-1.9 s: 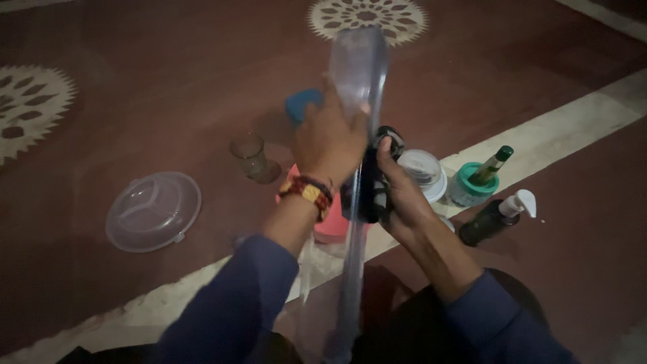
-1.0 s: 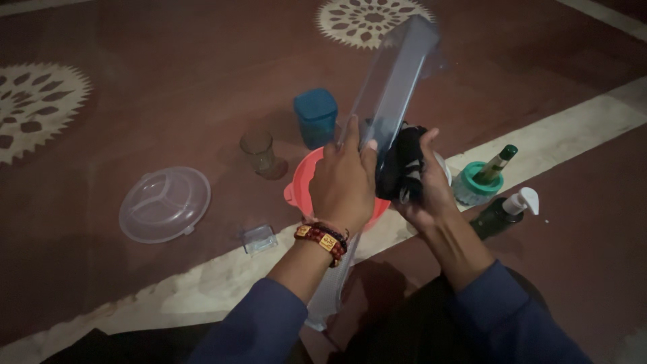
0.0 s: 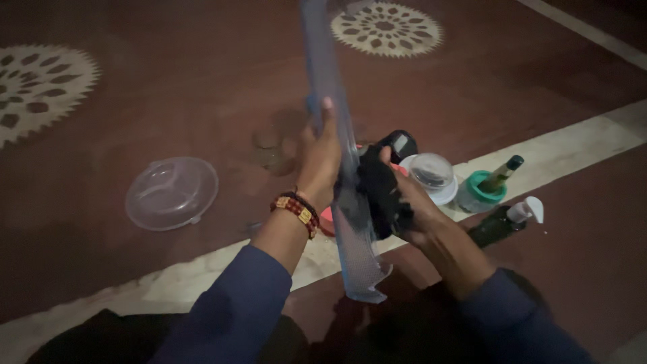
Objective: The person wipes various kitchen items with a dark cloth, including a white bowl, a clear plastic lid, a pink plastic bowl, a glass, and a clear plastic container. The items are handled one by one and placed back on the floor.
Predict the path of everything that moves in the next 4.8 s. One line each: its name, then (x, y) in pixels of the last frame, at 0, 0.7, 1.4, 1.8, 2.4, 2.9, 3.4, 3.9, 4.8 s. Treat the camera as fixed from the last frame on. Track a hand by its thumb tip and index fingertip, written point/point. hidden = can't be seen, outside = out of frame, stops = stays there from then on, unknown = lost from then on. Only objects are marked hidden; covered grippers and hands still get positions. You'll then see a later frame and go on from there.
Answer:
long clear plastic shelf tray: (342, 157) (131, 155) (147, 230) (157, 240) (175, 239) (192, 240) (182, 249) (188, 249) (184, 254)
dark patterned cloth: (378, 192) (217, 176) (199, 240) (208, 246) (213, 249) (219, 251) (220, 255) (224, 254) (227, 259)
left hand: (325, 100)/(339, 110) (131, 119)/(152, 122) (154, 207)/(157, 215) (159, 213)/(164, 224) (179, 218)/(187, 224) (187, 237)/(190, 228) (182, 226)/(186, 234) (183, 240)/(179, 249) (181, 245)/(169, 251)
right hand: (386, 147)/(367, 165) (181, 158)/(188, 148) (167, 237)/(163, 221) (178, 242)/(179, 228) (183, 246)/(185, 232) (188, 247)/(187, 233) (188, 250)/(191, 238) (194, 251)/(195, 238) (194, 257)/(201, 241)

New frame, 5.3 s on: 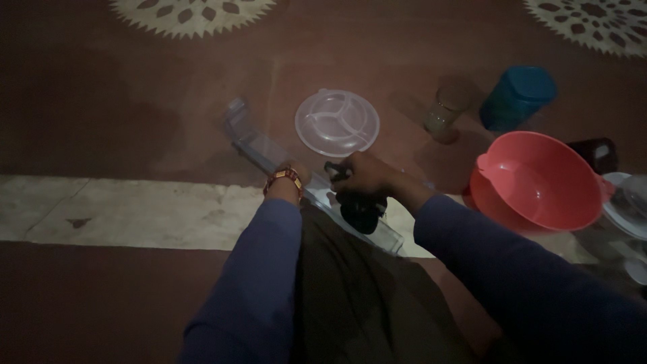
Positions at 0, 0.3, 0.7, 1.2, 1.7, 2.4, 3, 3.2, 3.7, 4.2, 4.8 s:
dark patterned cloth: (360, 207) (370, 194) (429, 181) (451, 198) (448, 199) (476, 195) (568, 193) (593, 192) (610, 225) (606, 209) (582, 213)
small clear plastic container: (427, 187) (427, 187) (427, 187) (427, 187) (422, 190) (427, 177) (586, 168) outside outside outside outside
left hand: (301, 186)/(284, 185) (306, 173)/(283, 165) (384, 155)/(378, 149) (394, 193)/(398, 163) (394, 206)/(398, 184) (392, 176)/(383, 175) (529, 175)/(521, 168) (573, 190)/(568, 188) (602, 200)/(610, 192) (588, 173)/(561, 152) (605, 169)/(578, 146)
right hand: (336, 189)/(337, 180) (354, 171)/(357, 165) (432, 169)/(435, 149) (459, 182)/(461, 167) (457, 185)/(456, 174) (489, 188)/(487, 172) (592, 173)/(595, 162) (603, 173)/(590, 157) (643, 178)/(619, 183) outside/(612, 167) (632, 181)/(609, 172)

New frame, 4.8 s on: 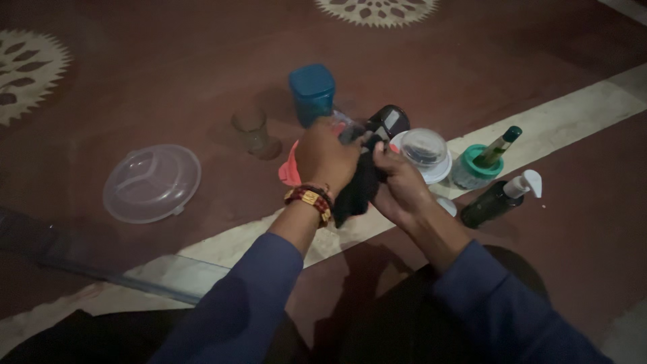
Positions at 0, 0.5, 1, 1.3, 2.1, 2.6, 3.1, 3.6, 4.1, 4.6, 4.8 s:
dark patterned cloth: (360, 180) (372, 199) (364, 200) (368, 200) (366, 189) (348, 171) (360, 173) (371, 186) (381, 180) (353, 180) (338, 175)
small clear plastic container: (347, 128) (360, 144) (361, 141) (372, 147) (346, 146) (316, 145) (327, 151) (347, 156) (343, 158) (337, 132) (320, 124)
left hand: (362, 137)/(340, 124) (359, 159)/(358, 141) (368, 150)/(359, 149) (385, 163)/(374, 159) (362, 149)/(354, 155) (330, 126)/(340, 139) (337, 131)/(343, 148) (353, 149)/(350, 158) (353, 152)/(350, 161) (350, 130)/(350, 132) (329, 125)/(331, 136)
right hand: (379, 142)/(365, 139) (378, 159)/(366, 157) (373, 157)/(369, 152) (378, 163)/(373, 157) (358, 165)/(351, 133) (333, 176)/(335, 138) (356, 155)/(357, 136) (392, 137)/(378, 139) (414, 147)/(393, 146) (366, 145)/(351, 128) (343, 170)/(340, 137)

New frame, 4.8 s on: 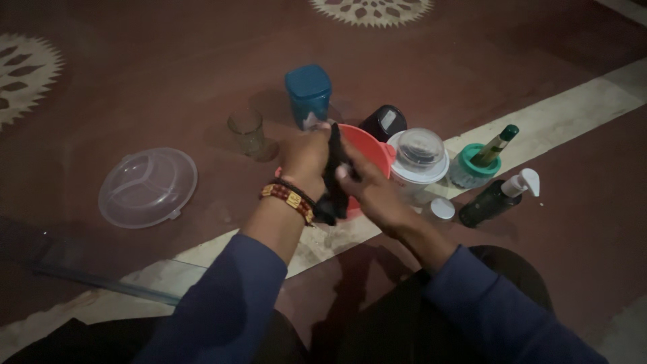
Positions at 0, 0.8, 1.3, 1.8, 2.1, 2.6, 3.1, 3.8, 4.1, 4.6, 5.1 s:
dark patterned cloth: (335, 177) (373, 201) (364, 197) (365, 197) (379, 192) (392, 191) (381, 187) (388, 186) (380, 182) (288, 181) (254, 199)
small clear plastic container: (315, 126) (363, 136) (367, 124) (369, 133) (372, 137) (379, 146) (364, 156) (363, 161) (346, 160) (177, 174) (129, 238)
left hand: (324, 128)/(327, 138) (376, 148)/(367, 165) (380, 133)/(374, 147) (379, 143)/(370, 160) (387, 151)/(371, 163) (383, 159)/(381, 161) (355, 169)/(356, 163) (363, 171)/(357, 153) (358, 178)/(349, 155) (250, 180)/(241, 158) (203, 237)/(184, 223)
right hand: (339, 171)/(336, 139) (377, 145)/(363, 149) (385, 141)/(379, 141) (381, 138)/(375, 131) (392, 145)/(376, 149) (385, 163)/(373, 174) (388, 144)/(373, 150) (386, 140)/(368, 158) (375, 143)/(361, 160) (243, 153)/(253, 159) (213, 187)/(217, 176)

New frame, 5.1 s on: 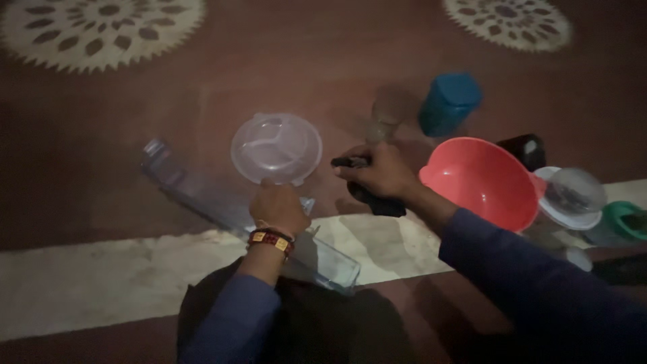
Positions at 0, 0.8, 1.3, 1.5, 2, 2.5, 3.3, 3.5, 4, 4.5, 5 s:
dark patterned cloth: (376, 196) (366, 200) (366, 196) (363, 192) (367, 179) (371, 178) (474, 148) (495, 153) (558, 160) (551, 168) (497, 214)
small clear plastic container: (302, 207) (278, 217) (265, 222) hidden hidden hidden (258, 242) stops
round clear plastic lid: (276, 150) (276, 150) (276, 150) (276, 150) (280, 147) (276, 149) (467, 153) (497, 169) (592, 183) outside (625, 160)
left hand: (307, 218)/(290, 199) (302, 227)/(283, 214) (294, 211)/(284, 206) (304, 178)/(294, 176) (310, 165)/(309, 155) (300, 160)/(300, 158) (442, 95)/(447, 121) (489, 92)/(470, 122) (564, 110)/(530, 144) (621, 124)/(573, 126) (601, 112)/(582, 83)
right hand: (341, 173)/(341, 163) (331, 179)/(334, 171) (334, 175)/(337, 170) (332, 169)/(333, 161) (348, 152)/(351, 146) (354, 148)/(356, 142) (507, 126)/(523, 112) (495, 154)/(506, 113) (540, 166)/(584, 116) (537, 167)/(555, 142) (500, 190)/(474, 192)

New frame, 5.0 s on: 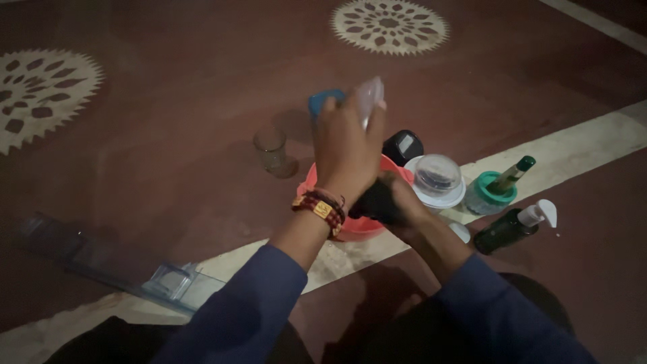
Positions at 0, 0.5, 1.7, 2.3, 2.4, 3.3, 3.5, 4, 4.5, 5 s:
dark patterned cloth: (378, 200) (407, 193) (408, 205) (381, 139) (363, 145) (404, 158) (391, 133) (410, 131) (386, 204) (396, 195)
round clear plastic lid: (362, 147) (343, 167) (357, 186) (359, 195) (357, 198) (376, 172) (372, 188) (384, 165) (380, 154) (385, 166)
left hand: (382, 105)/(371, 83) (397, 182)/(392, 151) (312, 134)/(320, 139) (350, 140)/(344, 161) (351, 142)/(347, 151) (386, 128)/(372, 151) (378, 134)/(366, 159) (395, 138)/(385, 154) (398, 134)/(381, 131) (400, 139)/(384, 146)
right hand: (375, 179)/(357, 185) (427, 136)/(388, 145) (407, 159)/(387, 170) (386, 164)/(400, 122) (367, 176)/(374, 129) (421, 149)/(407, 131) (403, 167)/(400, 130) (407, 147)/(401, 136) (386, 166)/(368, 166) (402, 158)/(388, 151)

